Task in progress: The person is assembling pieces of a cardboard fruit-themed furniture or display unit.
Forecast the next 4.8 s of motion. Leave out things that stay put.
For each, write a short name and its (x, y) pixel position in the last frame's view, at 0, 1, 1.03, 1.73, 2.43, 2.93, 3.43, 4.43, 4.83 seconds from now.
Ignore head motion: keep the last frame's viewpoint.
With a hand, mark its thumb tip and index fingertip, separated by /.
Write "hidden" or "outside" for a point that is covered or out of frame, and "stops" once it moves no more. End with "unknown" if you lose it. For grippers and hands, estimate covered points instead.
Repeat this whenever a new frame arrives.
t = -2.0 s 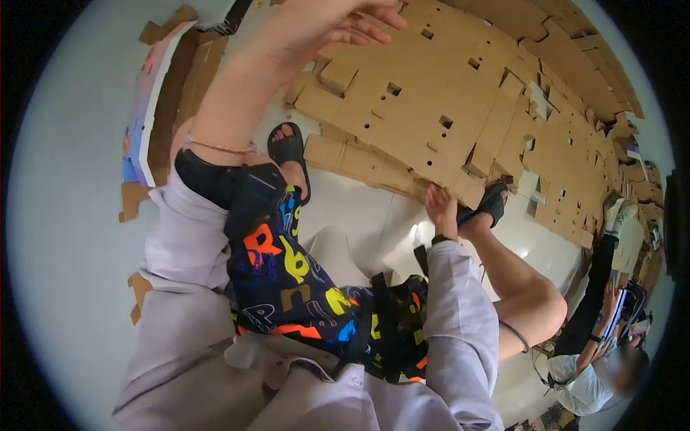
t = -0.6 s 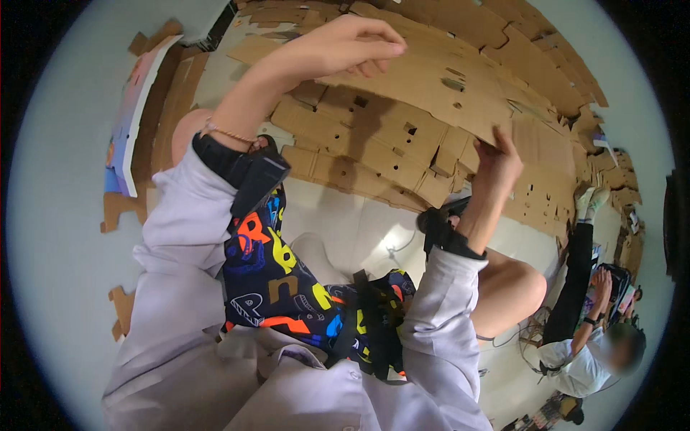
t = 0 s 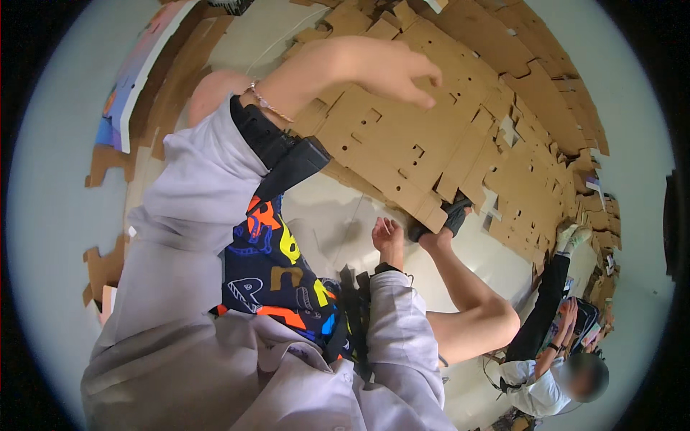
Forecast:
die-cut cardboard box blank with colorful printed side: (410, 124) (410, 129) (411, 129) (423, 103) (417, 80) (408, 91) (406, 90) (396, 99) (412, 89)
left hand: (432, 104)/(435, 83) (390, 126)/(398, 100) (388, 128)/(396, 102) (390, 137)/(399, 113) (393, 148)/(399, 129) (384, 151)/(388, 143) (379, 148)/(383, 140) (379, 184)/(380, 179) (389, 155)/(390, 147)
right hand: (394, 217)/(386, 217) (414, 207)/(398, 203) (416, 207)/(400, 201) (447, 189)/(438, 189) (441, 176)/(431, 176) (411, 186)/(400, 189) (407, 188)/(399, 190) (377, 188)/(369, 192) (395, 180)/(381, 183)

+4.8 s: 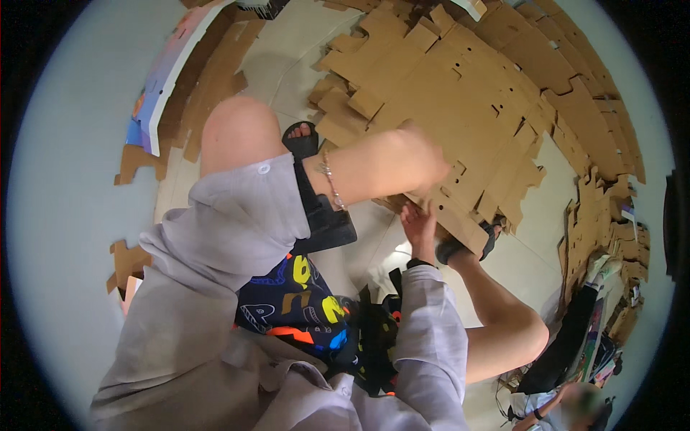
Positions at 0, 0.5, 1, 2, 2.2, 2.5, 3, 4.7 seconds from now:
die-cut cardboard box blank with colorful printed side: (442, 113) (457, 96) (554, 139) (548, 166) stops
left hand: (416, 181)/(419, 172) (417, 174)/(425, 154) (502, 53)/(481, 23) (495, 217)/(534, 187) (493, 219)/(534, 189) (493, 217)/(534, 188) (491, 218)/(529, 186) (486, 230)/(524, 192)
right hand: (427, 199)/(413, 200) (513, 169)/(503, 170) (621, 230)/(624, 217) (591, 190)/(585, 184) (587, 188)/(591, 188) (589, 184)/(601, 184) (585, 183)/(603, 179) (586, 186)/(591, 168)

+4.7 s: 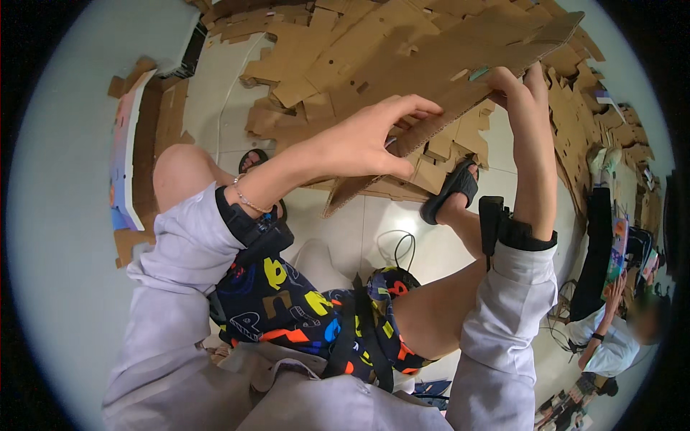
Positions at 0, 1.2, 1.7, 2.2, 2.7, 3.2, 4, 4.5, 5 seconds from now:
left hand: (408, 166)/(435, 112) (403, 160)/(421, 113) stops
right hand: (497, 69)/(497, 50) (488, 65)/(494, 50) (484, 65)/(495, 52) (483, 65)/(495, 53) (481, 66)/(495, 56) (478, 64)/(491, 57) stops

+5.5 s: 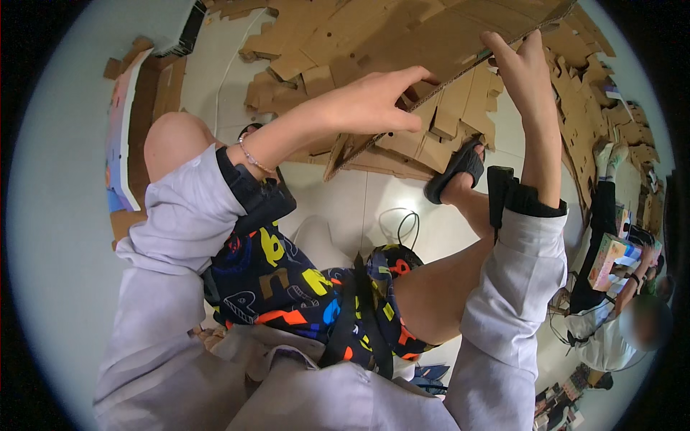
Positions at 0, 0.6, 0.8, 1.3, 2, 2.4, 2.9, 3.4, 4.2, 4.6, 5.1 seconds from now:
die-cut cardboard box blank with colorful printed side: (439, 48) (438, 48) (437, 47) (437, 48) (438, 48) (438, 47) (435, 47) (437, 70) (372, 49) (327, 65) (271, 49)
left hand: (418, 126)/(429, 80) (418, 122)/(426, 80) (416, 121)/(425, 78) (417, 124)/(426, 77) (419, 127)/(425, 77) (419, 125)/(425, 79) (416, 121)/(422, 78) (414, 154)/(427, 113) (441, 109)/(392, 8) (362, 14)/(368, 13) outside
right hand: (489, 33)/(510, 29) (494, 29)/(522, 13) (493, 32)/(521, 18) (493, 34)/(521, 18) (492, 34)/(520, 17) (493, 33)/(519, 15) (493, 32)/(517, 13) (497, 69)/(501, 47) (429, 89)/(427, 8) (392, 80)/(433, 12) (351, 80)/(370, 15)

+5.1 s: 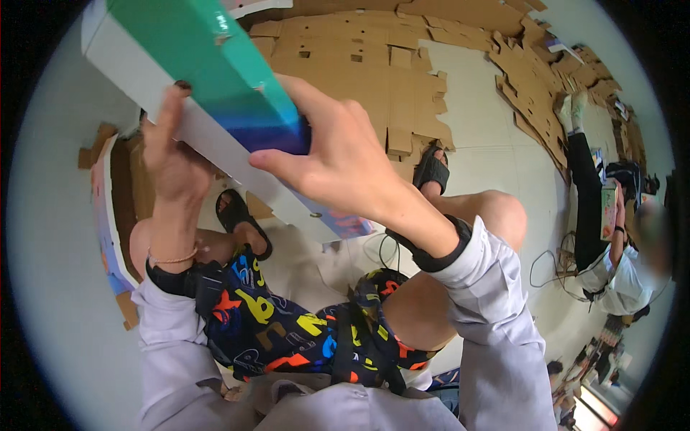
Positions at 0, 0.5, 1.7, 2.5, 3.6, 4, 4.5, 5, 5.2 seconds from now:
die-cut cardboard box blank with colorful printed side: (221, 119) (332, 79) (199, 43) (199, 43) (199, 43) (199, 43) (199, 43) hidden hidden
die-cut cardboard box blank with colorful printed side: (350, 75) hidden (322, 98) (323, 95) (317, 69) (338, 172) (361, 156) (354, 172) (357, 169)
left hand: (172, 95)/(207, 66) (128, 106)/(171, 108) (266, 192)/(268, 162) (273, 188)/(276, 162) (139, 78)/(181, 46) (369, 189)/(376, 178) (326, 231)/(328, 208) (311, 231)/(308, 218) (321, 230)/(325, 210)
right hand: (270, 158)/(271, 91) (463, 52)/(467, 44) (384, 176)/(376, 184) (377, 152)/(384, 157) (579, 72)/(561, 44) (364, 110)/(368, 105) (381, 164)/(381, 140) (377, 216)/(389, 212) (357, 236)/(370, 239)

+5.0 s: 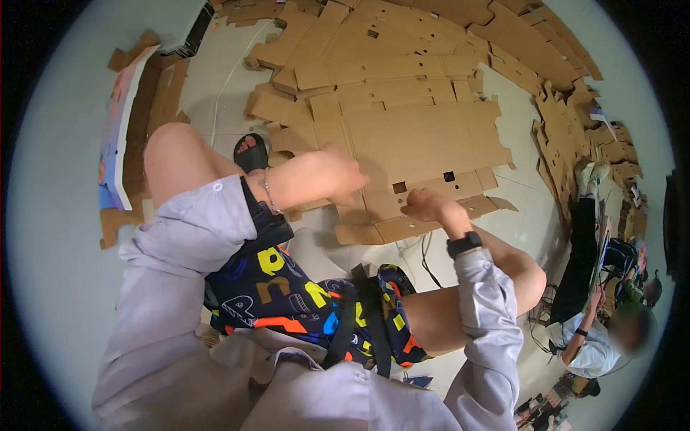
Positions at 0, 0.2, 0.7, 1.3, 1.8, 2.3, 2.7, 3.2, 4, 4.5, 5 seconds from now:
left hand: (347, 198)/(347, 185) (360, 200)/(367, 182) (355, 192)/(356, 185) (350, 194)/(351, 189) (349, 200)/(350, 190) (349, 203)/(350, 194) (347, 206)/(347, 196) stops
right hand: (404, 207)/(414, 207) (373, 220)/(384, 228) (348, 240)/(355, 249) (339, 239)/(352, 235) (344, 221)/(352, 219) (342, 220)/(349, 218) (343, 217)/(350, 217) (344, 217)/(351, 215) stops

